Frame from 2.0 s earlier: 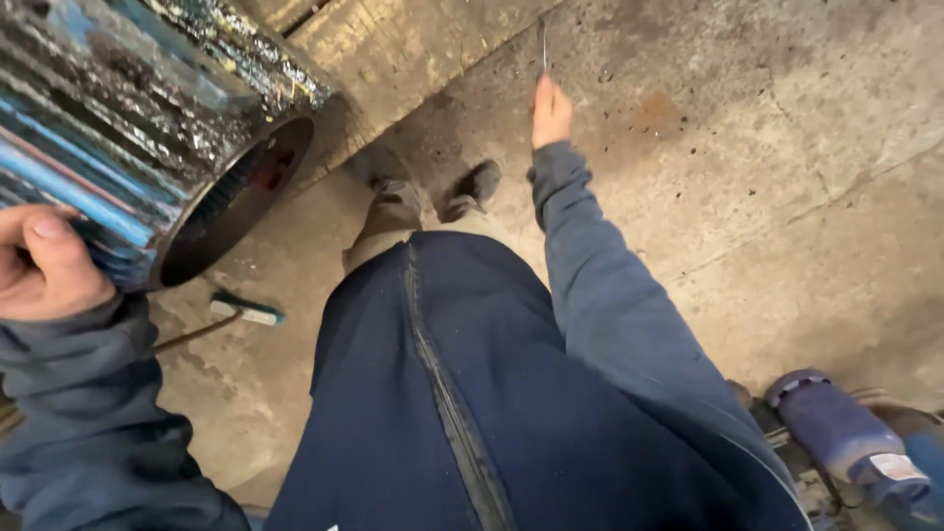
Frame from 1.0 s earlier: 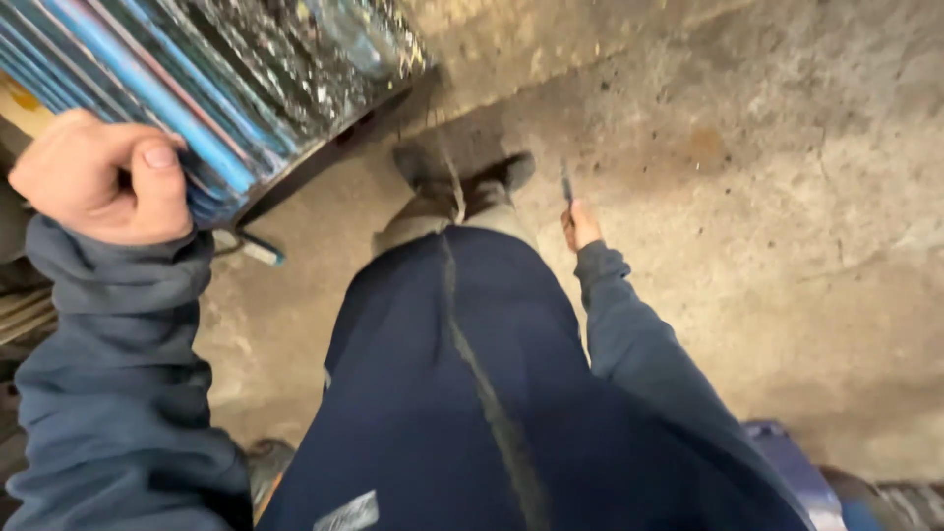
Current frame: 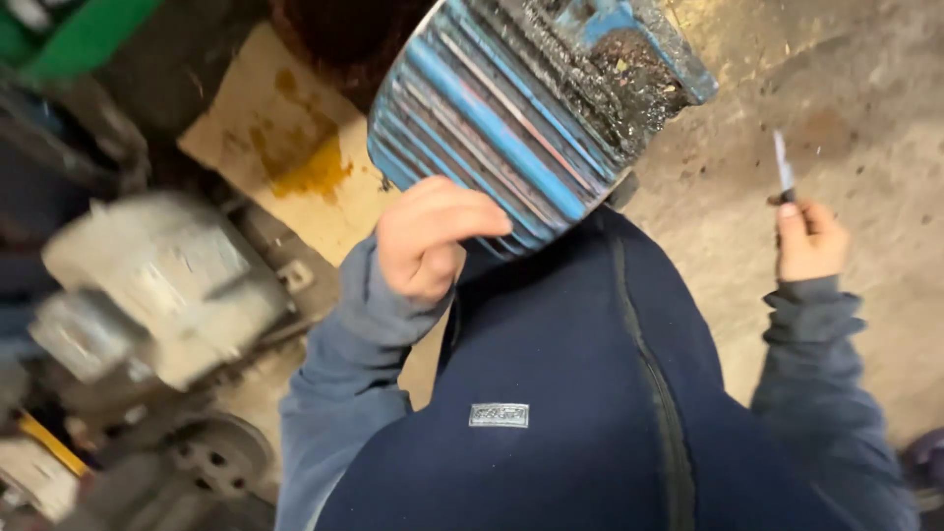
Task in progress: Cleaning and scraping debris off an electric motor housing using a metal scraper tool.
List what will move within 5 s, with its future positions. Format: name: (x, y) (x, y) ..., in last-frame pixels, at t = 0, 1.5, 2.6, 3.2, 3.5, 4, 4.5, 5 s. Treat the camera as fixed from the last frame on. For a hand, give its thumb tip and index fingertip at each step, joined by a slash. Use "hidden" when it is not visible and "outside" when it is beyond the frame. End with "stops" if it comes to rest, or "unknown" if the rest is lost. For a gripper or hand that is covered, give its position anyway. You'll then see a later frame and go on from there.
blue finned motor housing: (524, 118) (510, 157) (499, 161) (510, 133) (508, 135) (496, 123) (478, 114) (476, 120)
black-handled scraper knife: (785, 177) (628, 253) (542, 171) (510, 202) (523, 210) (614, 285) (493, 200) (494, 154)
left hand: (463, 244)/(497, 215) (454, 267)/(464, 260) (442, 265)/(448, 254) (445, 253)/(458, 247) (447, 257)/(455, 249) (437, 251)/(446, 248) (423, 259)/(437, 249) (429, 268)/(434, 249)
right hand: (781, 212)/(771, 210) (647, 291)/(646, 263) (537, 211)/(557, 192) (534, 274)/(530, 213) (539, 273)/(541, 228) (611, 335)/(620, 326) (508, 242)/(531, 215) (504, 221)/(519, 186)

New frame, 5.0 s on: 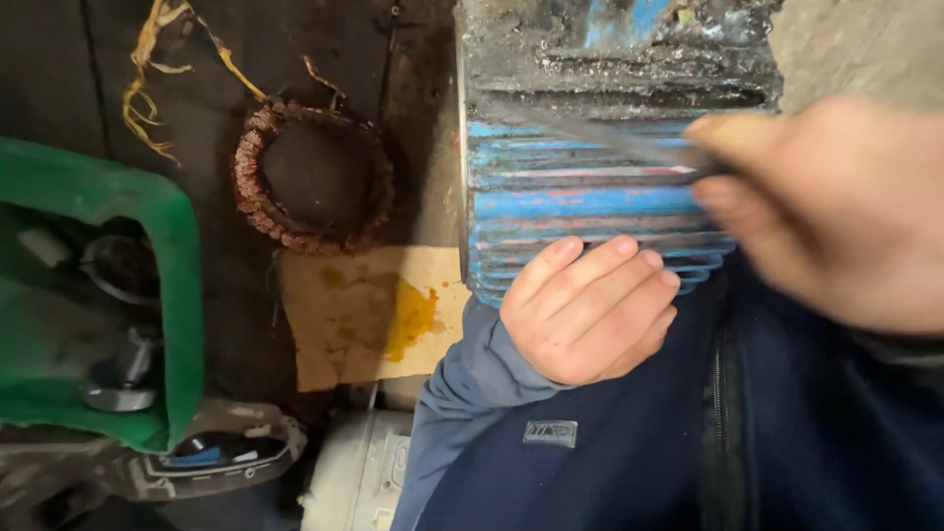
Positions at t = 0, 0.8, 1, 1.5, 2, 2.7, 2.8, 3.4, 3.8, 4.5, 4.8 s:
blue finned motor housing: (612, 130) (627, 129) (632, 125) (623, 131) (615, 123) (616, 123) (618, 123) (613, 119) (621, 123) (626, 122) (631, 123)
black-handled scraper knife: (642, 148) (795, 137) (853, 157) (858, 174) (831, 170) (863, 173) (845, 178) (857, 175) (843, 172) (853, 170) (836, 156)
left hand: (665, 301)/(668, 280) (668, 279)/(674, 266) (671, 287)/(684, 266) (667, 288)/(677, 266) (672, 287)/(683, 264) (667, 287)/(679, 262) (670, 290)/(683, 265) (663, 284)/(681, 262) (676, 291)/(691, 264) (672, 287)/(684, 264) (676, 290)/(692, 265)
right hand: (704, 201)/(696, 156) (871, 171)/(846, 115) (924, 190)/(918, 140) (878, 209)/(908, 182) (848, 212)/(894, 198) (885, 215)/(917, 194) (866, 215)/(902, 198) (888, 217)/(921, 198) (863, 212)/(902, 206) (882, 218)/(916, 198) (865, 199)/(903, 180)

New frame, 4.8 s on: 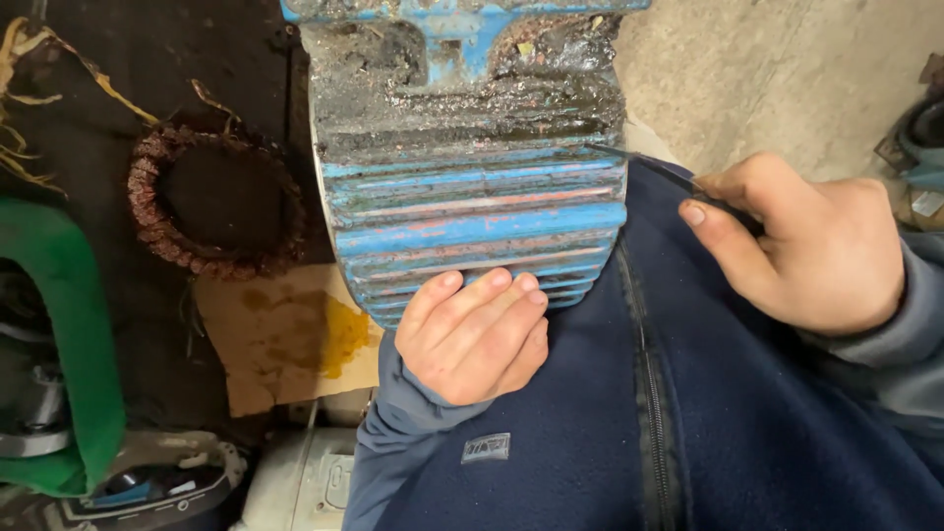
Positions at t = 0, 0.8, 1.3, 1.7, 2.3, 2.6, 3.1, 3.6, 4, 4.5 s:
black-handled scraper knife: (667, 174) (675, 174) (674, 162) (672, 161) (685, 155) (688, 164) (680, 159) (662, 159) (672, 159) (671, 162)
left hand: (533, 312)/(537, 292) (536, 313)/(540, 292) (526, 302)/(530, 284) (533, 305)/(534, 284) (529, 299)/(533, 281) stops
right hand: (693, 213)/(722, 194) (702, 212)/(718, 201) (723, 187)/(702, 195) (698, 193)/(689, 185) (710, 188)/(716, 164) (726, 193)/(718, 182) (724, 184)/(701, 213) (707, 168)/(704, 213) (716, 180)/(705, 208) (711, 162)/(723, 205)

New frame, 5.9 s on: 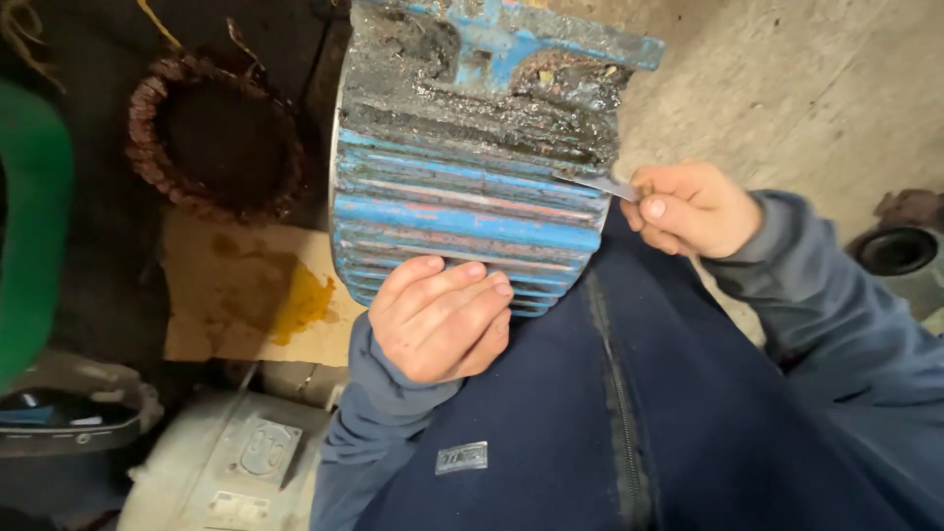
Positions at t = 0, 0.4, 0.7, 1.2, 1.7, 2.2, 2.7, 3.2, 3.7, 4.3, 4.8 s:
blue finned motor housing: (475, 159) (491, 143) (495, 138) (495, 141) (487, 139) (481, 132) (572, 141) (523, 197) (579, 178) (508, 171) (512, 127)
black-handled scraper knife: (612, 187) (659, 158) (622, 159) (651, 152) (630, 178) (724, 81) outside outside (714, 56) (832, 113) (720, 191)
left hand: (497, 298)/(502, 284) (520, 276)/(519, 265) (520, 276)/(524, 262) (526, 278)/(531, 269) (520, 290)/(524, 277) (519, 283)/(528, 269) (567, 252)/(566, 244) (493, 261)/(469, 254) (533, 244)/(529, 226) (537, 308)/(538, 306) (524, 324)/(529, 313)
right hand: (652, 199)/(647, 226) (696, 178)/(695, 206) (667, 175)/(656, 205) (685, 179)/(695, 211) (672, 215)/(683, 215) (736, 121)/(722, 95) outside outside (727, 61)/(730, 68) (841, 147)/(860, 134) (751, 235)/(771, 217)

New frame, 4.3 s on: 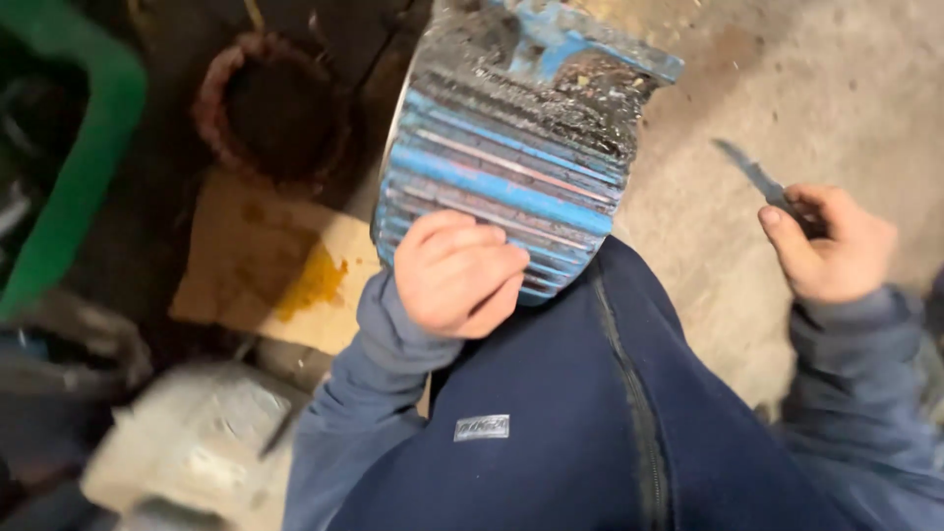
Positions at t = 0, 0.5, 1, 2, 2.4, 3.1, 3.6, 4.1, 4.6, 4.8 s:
blue finned motor housing: (516, 148) (525, 118) (505, 110) (506, 124) (494, 120) (503, 133) (497, 127) (500, 119) (508, 126) (517, 130)
black-handled scraper knife: (763, 181) (672, 200) (651, 180) (603, 166) (585, 168) (628, 213) (624, 195) (617, 180) (564, 174) (613, 217)
left hand: (518, 269)/(521, 260) (505, 281)/(512, 266) (496, 295)/(502, 286) (507, 293)/(521, 274) (503, 292)/(520, 276) (500, 301)/(513, 284) (502, 303)/(515, 283) (478, 304)/(491, 280) (479, 249)/(486, 222) (480, 259)/(494, 234)
right hand: (767, 208)/(782, 201) (692, 237)/(707, 223) (663, 220)/(681, 210) (628, 200)/(635, 213) (612, 206)/(619, 193) (654, 282)/(663, 234) (661, 263)/(661, 216) (647, 248)/(647, 198) (602, 248)/(595, 198) (637, 290)/(643, 247)

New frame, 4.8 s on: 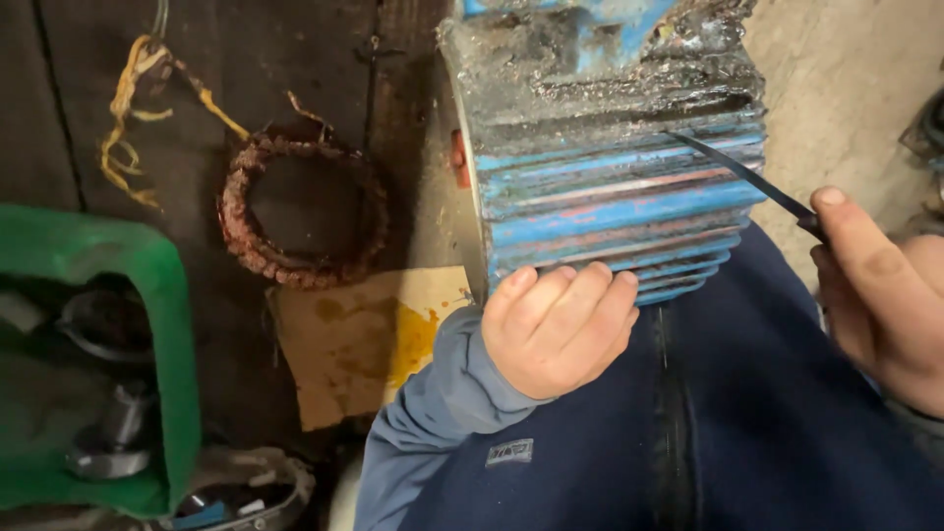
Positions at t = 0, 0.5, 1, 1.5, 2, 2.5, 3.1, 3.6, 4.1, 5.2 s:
blue finned motor housing: (608, 145) (597, 148) (596, 152) (606, 153) (598, 149) (599, 150) (606, 151) (612, 154) (605, 161) (614, 165)
black-handled scraper knife: (760, 183) (732, 189) (686, 199) (673, 191) (655, 187) (664, 185) (649, 190) (692, 199) (680, 197) (689, 208)
right hand: (833, 259)/(827, 208) (811, 263)/(792, 208) (755, 266)/(737, 217) (746, 268)/(729, 212) (739, 261)/(720, 200) (747, 255)/(727, 205) (720, 258)/(699, 210) (675, 223)/(652, 174) (711, 257)/(690, 208) (673, 259)/(649, 214)

